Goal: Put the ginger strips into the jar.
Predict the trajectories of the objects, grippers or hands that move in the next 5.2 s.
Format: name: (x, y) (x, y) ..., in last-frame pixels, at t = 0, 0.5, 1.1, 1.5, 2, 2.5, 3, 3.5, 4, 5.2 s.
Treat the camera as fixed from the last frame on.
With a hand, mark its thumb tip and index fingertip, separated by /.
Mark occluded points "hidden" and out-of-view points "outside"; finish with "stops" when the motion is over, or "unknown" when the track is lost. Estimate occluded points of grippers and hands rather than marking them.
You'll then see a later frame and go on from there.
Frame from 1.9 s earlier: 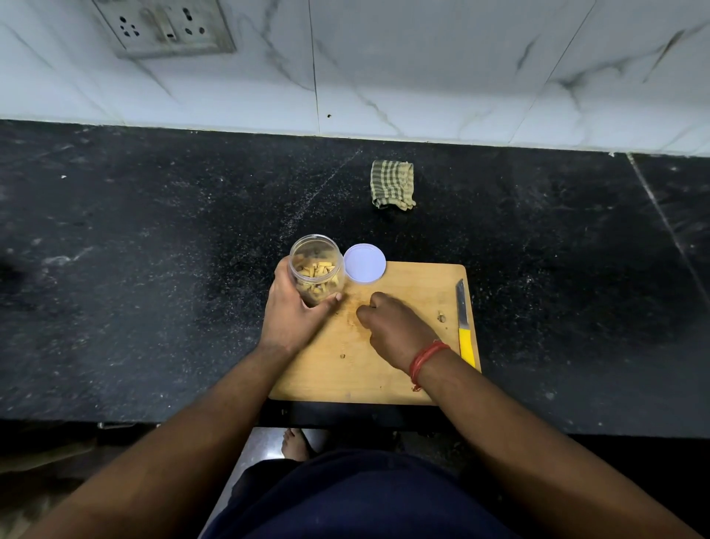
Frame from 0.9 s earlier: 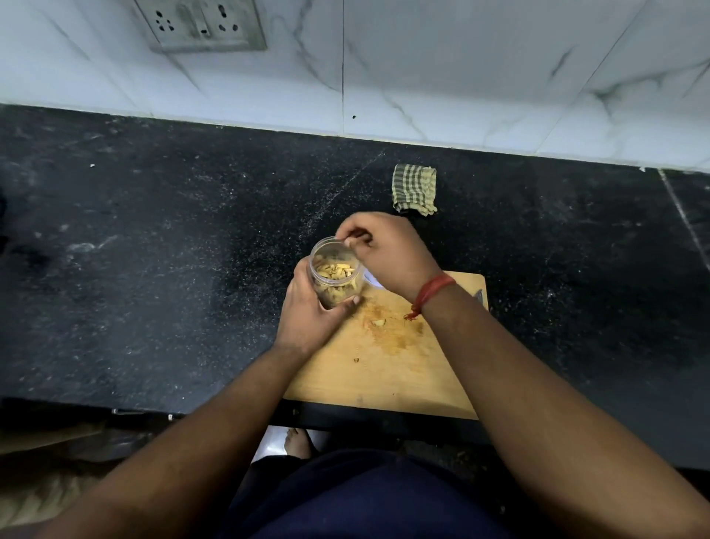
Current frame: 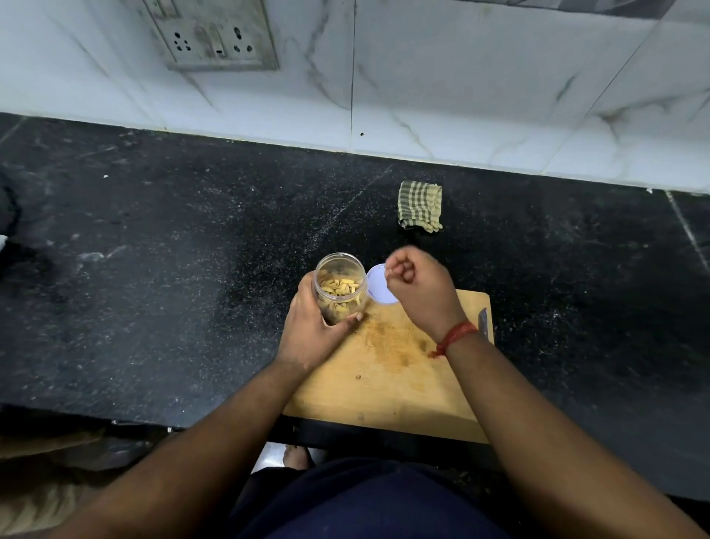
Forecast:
clear plastic jar: (341, 290) (341, 290) (340, 290) (341, 291) (338, 309) (341, 310) (338, 309) (335, 315) (334, 316) (353, 231)
round lavender jar lid: (382, 283) (382, 283) (388, 282) (372, 237) (331, 277) (337, 275) (337, 275) (335, 275) (335, 276) (355, 203)
left hand: (361, 316)/(324, 272) (363, 315)/(326, 273) (363, 315)/(325, 272) (364, 315)/(326, 271) (357, 318)/(324, 284) (362, 316)/(323, 274) (364, 315)/(323, 274) (361, 318)/(319, 273) (357, 319)/(318, 276) (343, 234)/(332, 201)
right hand: (395, 279)/(388, 274) (374, 265)/(378, 252) (380, 301)/(378, 258) (353, 250)/(389, 237) (343, 301)/(305, 270) (343, 298)/(331, 252) (343, 298)/(328, 251) (326, 307)/(341, 261) (325, 308)/(347, 264) (350, 234)/(369, 213)

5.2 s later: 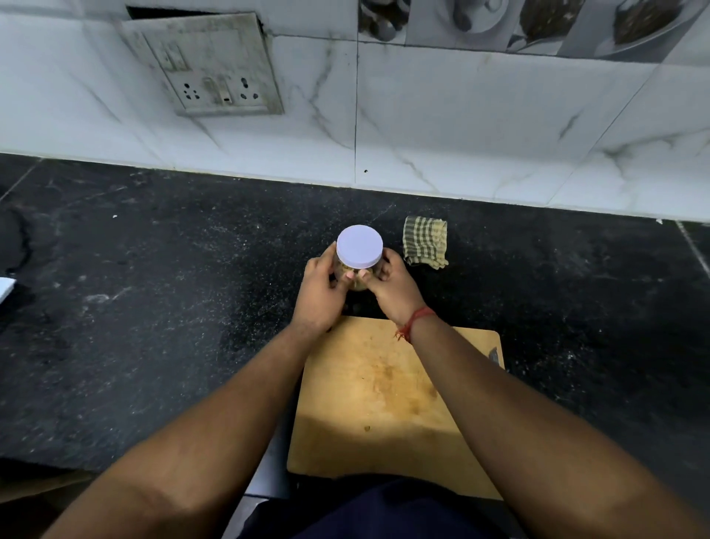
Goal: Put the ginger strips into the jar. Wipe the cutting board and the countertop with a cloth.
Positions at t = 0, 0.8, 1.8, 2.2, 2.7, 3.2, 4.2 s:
clear plastic jar: (358, 271) (353, 245) stops
round lavender jar lid: (359, 246) (354, 221) stops
yellow-handled knife: (494, 356) (494, 356) (502, 380) (513, 391) (580, 394) (579, 410) (578, 454)
left hand: (348, 275)/(337, 242) (351, 279)/(329, 248) (450, 380)/(443, 333) (469, 387)/(463, 339) (480, 386)/(473, 338) (451, 351)/(436, 307) (393, 309)/(378, 272)
right hand: (355, 276)/(375, 251) (365, 270)/(387, 242) (479, 397)/(504, 383) (501, 400)/(513, 399) (563, 401)/(575, 400) (505, 338)/(529, 309) (428, 248)/(418, 230)

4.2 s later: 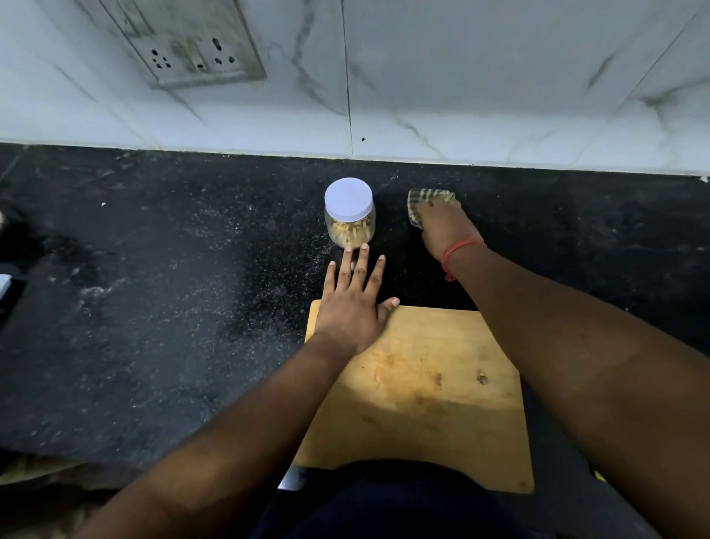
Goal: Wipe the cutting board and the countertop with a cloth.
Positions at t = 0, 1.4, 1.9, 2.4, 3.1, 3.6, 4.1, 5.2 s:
green checked cloth: (429, 203) (388, 320) (469, 327) (429, 446) (458, 381) (412, 443) (381, 350) (339, 371)
left hand: (393, 294)/(377, 254) (350, 354)/(343, 314) (352, 355)/(344, 315) (353, 356)/(345, 316) (349, 379)/(335, 335) (347, 378)/(331, 336) (338, 374)/(324, 337) (307, 374)/(304, 340)
right hand: (433, 224)/(422, 204) (403, 349)/(378, 309) (492, 348)/(463, 317) (463, 468)/(422, 449) (475, 413)/(451, 383) (442, 446)/(413, 426) (400, 374)/(370, 343) (362, 390)/(325, 368)

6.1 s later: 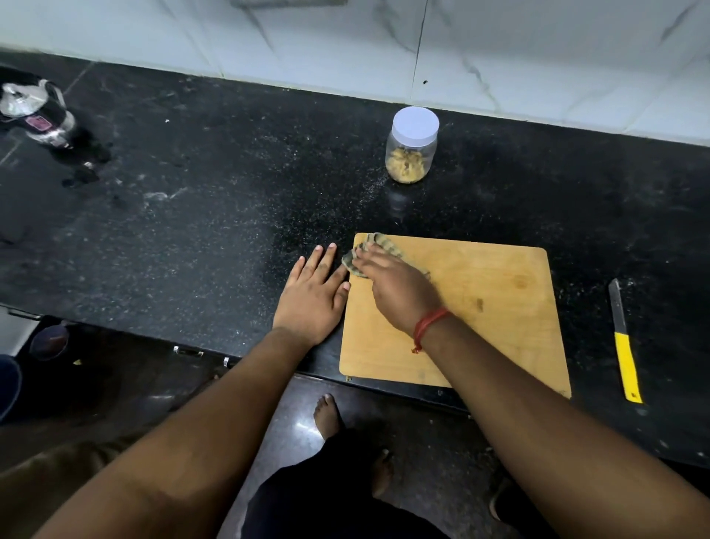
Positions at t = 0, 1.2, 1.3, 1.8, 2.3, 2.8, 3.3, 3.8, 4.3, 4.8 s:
green checked cloth: (369, 251) (369, 326) (369, 335) (382, 338) (421, 266) (411, 247) (406, 365) (441, 250) (432, 362) (484, 268)
left hand: (345, 283)/(343, 260) (366, 270)/(353, 244) (365, 268)/(353, 242) (365, 269)/(353, 242) (366, 269)/(353, 242) (389, 267)/(376, 235) (385, 267)/(378, 236) (388, 259)/(381, 236) (394, 260)/(382, 239) (431, 279)/(420, 245)
right hand: (384, 277)/(355, 255) (386, 351)/(362, 339) (379, 359)/(357, 350) (415, 351)/(388, 320) (454, 268)/(436, 239) (428, 268)/(411, 233) (440, 383)/(399, 356) (460, 273)/(440, 239) (463, 366)/(422, 342) (495, 294)/(481, 260)

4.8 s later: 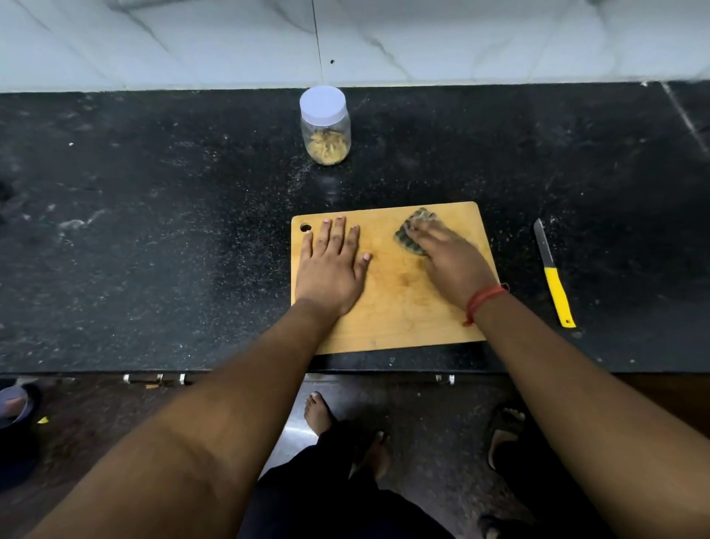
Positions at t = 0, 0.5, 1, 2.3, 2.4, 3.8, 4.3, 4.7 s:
green checked cloth: (415, 231) (441, 325) (439, 233) (438, 329) (452, 362) (394, 233) (272, 201) (270, 207)
wooden cutting board: (394, 277) (394, 277) (394, 277) (394, 277) (394, 277) (311, 251) (202, 233) (194, 234)
left hand: (366, 252)/(352, 222) (367, 251)/(353, 222) (395, 260)/(378, 226) (396, 260)/(378, 226) (395, 260)/(377, 226) (230, 223)/(225, 222) (112, 215)/(118, 219) (154, 221)/(136, 208)
right hand: (429, 254)/(411, 224) (470, 327)/(432, 305) (461, 256)/(438, 223) (464, 347)/(433, 333) (482, 365)/(449, 360) (410, 225)/(394, 224) (279, 183)/(275, 188) (280, 193)/(268, 191)

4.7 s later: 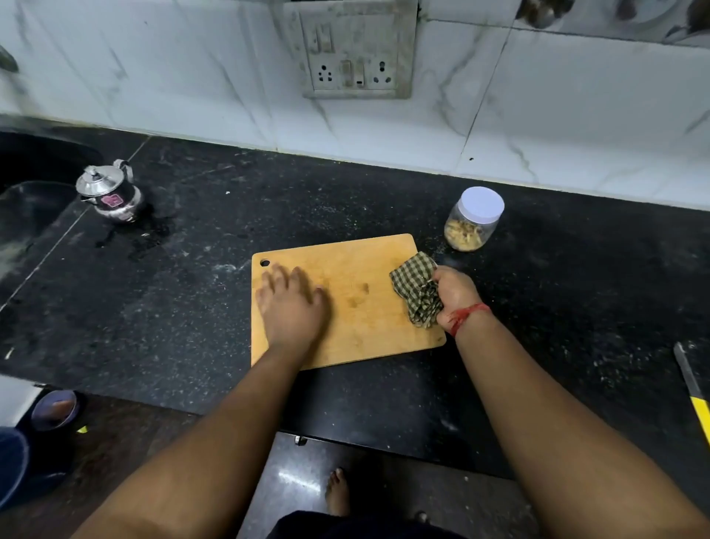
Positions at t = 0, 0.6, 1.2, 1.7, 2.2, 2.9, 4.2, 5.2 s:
green checked cloth: (417, 287) (554, 269) (486, 337) (467, 469) (431, 414) (600, 393) (628, 511) (610, 311)
left hand: (315, 284)/(294, 267) (469, 323)/(455, 288) (477, 369)/(449, 328) (416, 417)/(382, 374) (390, 433)/(364, 386) (520, 439)/(492, 383) (565, 421)/(531, 372) (570, 348)/(534, 313)
right hand: (430, 276)/(418, 271) (554, 283)/(552, 264) (512, 356)/(481, 333) (504, 468)/(457, 454) (456, 436)/(414, 411) (628, 430)/(594, 384) (653, 532)/(623, 488) (631, 334)/(601, 305)

